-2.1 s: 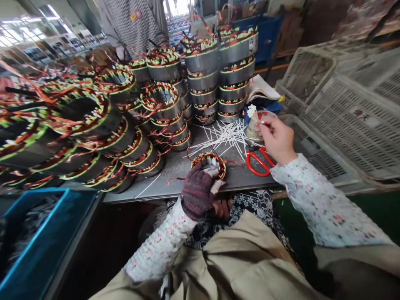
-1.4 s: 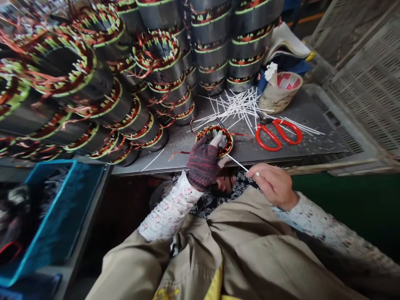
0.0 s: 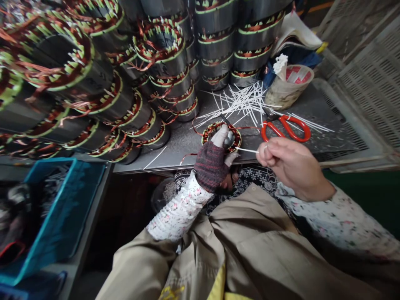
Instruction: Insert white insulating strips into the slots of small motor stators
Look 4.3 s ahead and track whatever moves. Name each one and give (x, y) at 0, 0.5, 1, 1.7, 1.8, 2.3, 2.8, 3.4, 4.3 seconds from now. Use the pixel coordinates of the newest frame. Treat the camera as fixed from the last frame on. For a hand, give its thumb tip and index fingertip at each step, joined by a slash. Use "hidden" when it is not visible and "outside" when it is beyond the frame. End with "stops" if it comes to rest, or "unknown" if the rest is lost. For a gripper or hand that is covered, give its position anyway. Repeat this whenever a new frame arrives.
small copper-wound stator: (221, 140) (226, 138) (230, 140) (225, 140) stops
white insulating strip: (248, 151) (258, 126) hidden hidden hidden hidden hidden hidden hidden
white insulating strip: hidden hidden hidden (285, 73) (275, 108) (249, 158) (241, 150) (251, 147) (233, 134)
left hand: (235, 152)/(228, 127) (226, 158)/(232, 141) (224, 148)/(224, 151) (238, 156)/(233, 150) (238, 156)/(232, 151) (239, 155)/(237, 130) (237, 147)/(242, 144) (239, 150)/(238, 143) unknown
right hand: (256, 137)/(265, 154) (228, 156)/(229, 154) (251, 133)/(252, 138) (279, 82)/(283, 84) (273, 112)/(269, 114) (257, 166)/(256, 174) (245, 150)/(243, 159) (254, 153)/(254, 166) (238, 155)/(232, 154)

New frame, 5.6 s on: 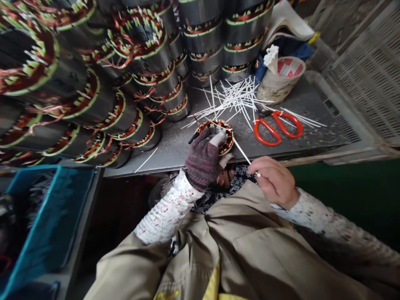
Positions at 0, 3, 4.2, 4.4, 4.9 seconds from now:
small copper-wound stator: (215, 138) (209, 139) (211, 141) (210, 141) (205, 144)
red-handled scissors: (275, 126) hidden (263, 152) (251, 158) (267, 124)
left hand: (230, 154)/(227, 137) (228, 160)/(219, 147) (222, 163)/(213, 152) (222, 162)/(212, 151) (230, 160)/(214, 153)

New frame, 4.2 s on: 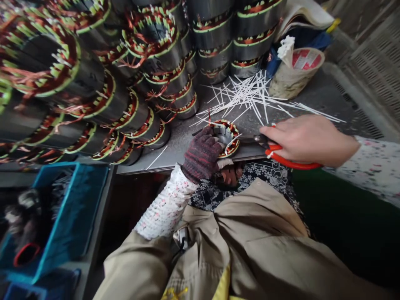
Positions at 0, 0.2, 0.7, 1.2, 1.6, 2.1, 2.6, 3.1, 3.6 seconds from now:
small copper-wound stator: (221, 139) (221, 139) (216, 141) outside outside outside stops
red-handled scissors: (275, 150) (263, 155) (279, 121) stops
pile of loose white strips: (249, 93) (249, 93) (249, 93) (249, 93) (249, 93) (249, 93) (262, 85) (254, 90) (254, 90)
left hand: (232, 160)/(223, 150) (232, 160)/(222, 149) (241, 158)/(224, 151) outside/(137, 10) (181, 18)/outside (213, 97)/(211, 70) (256, 88)/(257, 75) (223, 82)/(215, 73) (226, 96)/(219, 91)
right hand: (265, 146)/(260, 136) (259, 154)/(251, 144) (274, 127)/(272, 118) (273, 129)/(268, 129) (277, 128)/(273, 122) (284, 123)/(278, 122) (285, 122)/(277, 121) (285, 123)/(277, 125) (284, 124)/(277, 125)

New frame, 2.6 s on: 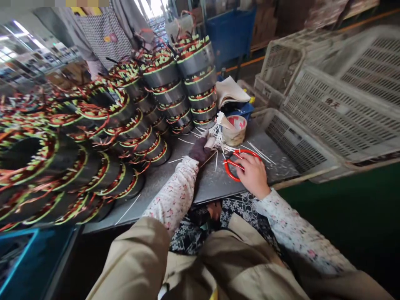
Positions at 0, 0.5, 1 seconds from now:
left hand: (212, 140)/(212, 130) (188, 136)/(181, 130) (193, 145)/(187, 141)

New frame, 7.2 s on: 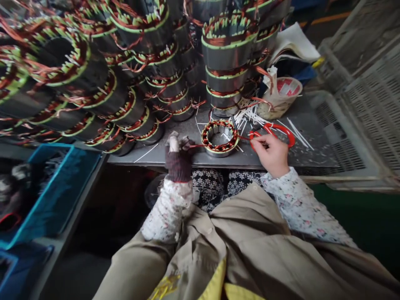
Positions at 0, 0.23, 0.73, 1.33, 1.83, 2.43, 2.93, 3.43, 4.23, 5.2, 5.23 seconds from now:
small copper-wound stator: (220, 137) (220, 137) (223, 140) (223, 138) (224, 137) (223, 137) (222, 136) (228, 136) (230, 139) (224, 138) (223, 138)
white insulating strip: hidden hidden (271, 78) (253, 150) (238, 148) (238, 150) (244, 148) (266, 129) hidden hidden hidden
white insulating strip: hidden hidden hidden hidden hidden hidden hidden hidden (271, 80) (240, 148) (241, 149)
right hand: (252, 140)/(252, 142) (262, 135)/(258, 139) (268, 82)/(268, 84) (266, 175)/(260, 181) (243, 151)/(241, 157) (236, 148)/(241, 156) (260, 148)/(266, 164) (230, 153)/(234, 150) (269, 79)/(274, 87) (243, 149)/(241, 153) (243, 148)/(241, 152)

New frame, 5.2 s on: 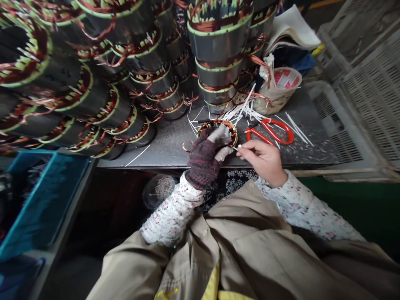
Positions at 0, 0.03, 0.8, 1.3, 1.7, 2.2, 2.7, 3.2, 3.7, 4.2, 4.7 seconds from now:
white insulating strip: (236, 148) (237, 149) (234, 151) (245, 146) (251, 104) (252, 98) (231, 91) (229, 93) stops
white insulating strip: hidden hidden hidden hidden hidden hidden hidden (264, 70) (257, 111) (249, 164) (241, 153)
right hand: (239, 149)/(237, 154) (239, 148)/(237, 153) (236, 152)/(246, 164) (255, 133)/(262, 150) (237, 145)/(232, 147) (286, 99)/(283, 108) (264, 76)/(272, 79) (261, 78)/(263, 78) unknown

